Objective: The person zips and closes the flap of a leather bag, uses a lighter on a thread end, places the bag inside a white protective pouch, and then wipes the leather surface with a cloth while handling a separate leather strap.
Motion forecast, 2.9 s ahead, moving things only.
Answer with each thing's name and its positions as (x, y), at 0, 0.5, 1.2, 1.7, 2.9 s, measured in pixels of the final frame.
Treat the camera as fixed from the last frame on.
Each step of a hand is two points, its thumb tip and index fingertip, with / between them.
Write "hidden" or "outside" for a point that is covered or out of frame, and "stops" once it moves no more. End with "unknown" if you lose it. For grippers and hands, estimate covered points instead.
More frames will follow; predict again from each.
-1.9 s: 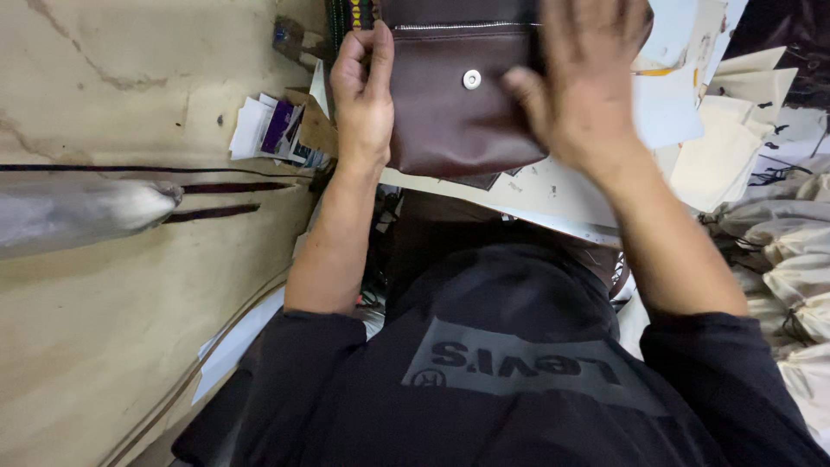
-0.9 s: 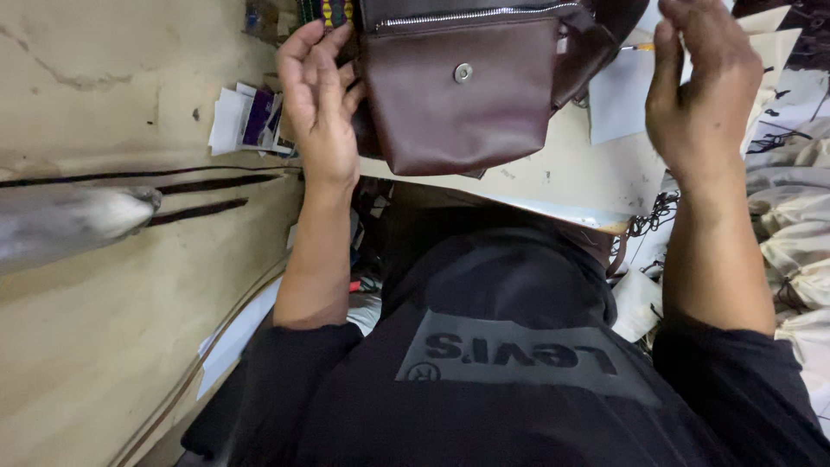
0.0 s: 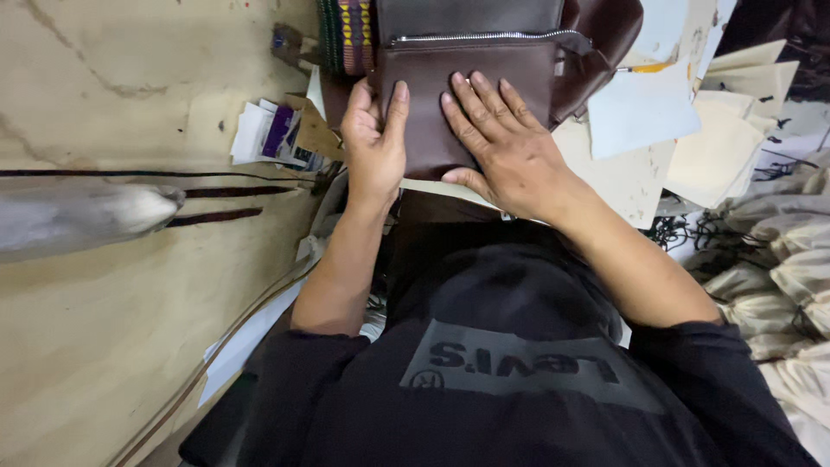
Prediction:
brown leather bag with patterned flap: (464, 75) (464, 72) (512, 62) (478, 91) (490, 56)
left hand: (400, 89)/(397, 73) (394, 68)/(382, 53) (452, 115)/(446, 66) (388, 108)/(419, 81) (433, 37)/outside
right hand: (450, 176)/(452, 94) (559, 121)/(578, 84) (623, 84)/(663, 69) (629, 55)/(627, 21) unknown

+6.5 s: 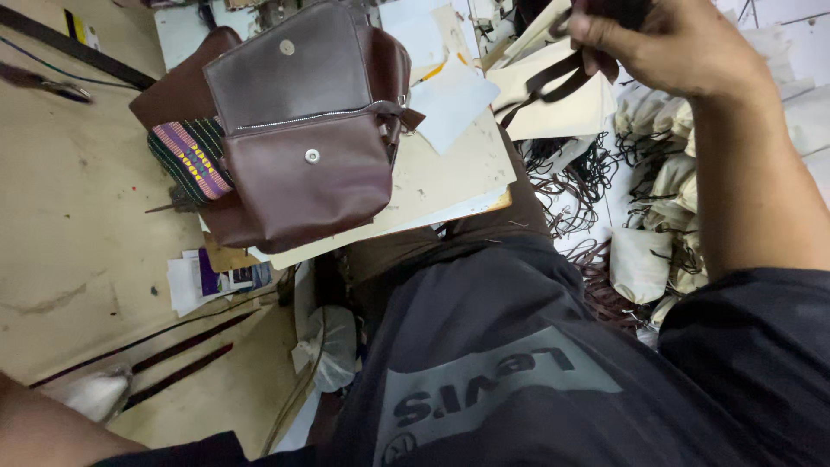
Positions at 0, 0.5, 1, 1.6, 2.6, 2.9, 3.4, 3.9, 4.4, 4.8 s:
bunch of brown leather straps: (571, 58) (625, 54) (560, 37) (437, 76) (522, 47) (586, 61) (615, 95) (583, 154) (532, 118) (487, 73)
right hand: (571, 22)/(573, 39) outside/(625, 15) (639, 3)/(651, 17) (573, 4)/(570, 11) (608, 69)/(608, 51) (712, 29)/(707, 29) (687, 6)/(684, 3) (642, 35)/(651, 28) (689, 36)/(690, 30) outside

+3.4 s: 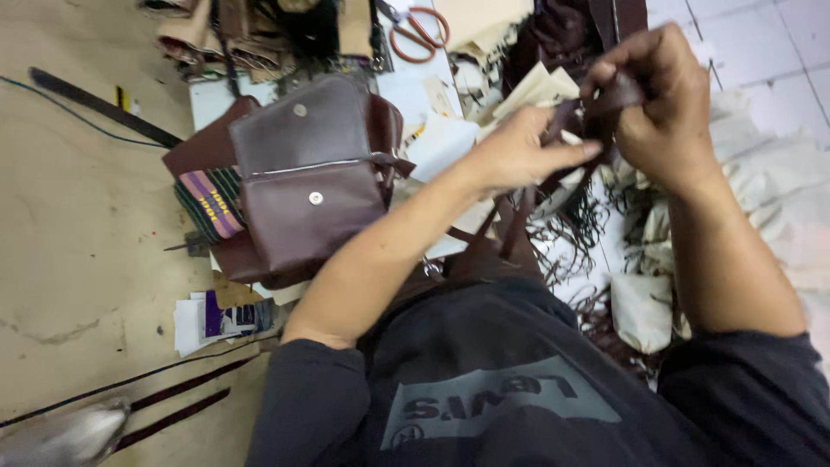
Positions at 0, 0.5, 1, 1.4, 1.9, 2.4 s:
bunch of brown leather straps: (571, 140) (550, 190) (509, 163) (459, 123) (394, 131) (333, 80)
left hand: (600, 153)/(586, 148) (558, 243)/(550, 249) (373, 243)/(386, 209) (204, 140)/(206, 93) outside outside
right hand: (617, 71)/(614, 69) (593, 95)/(599, 89) (645, 97)/(645, 93) (668, 61)/(674, 48) (602, 83)/(565, 97) (352, 134)/(322, 53)

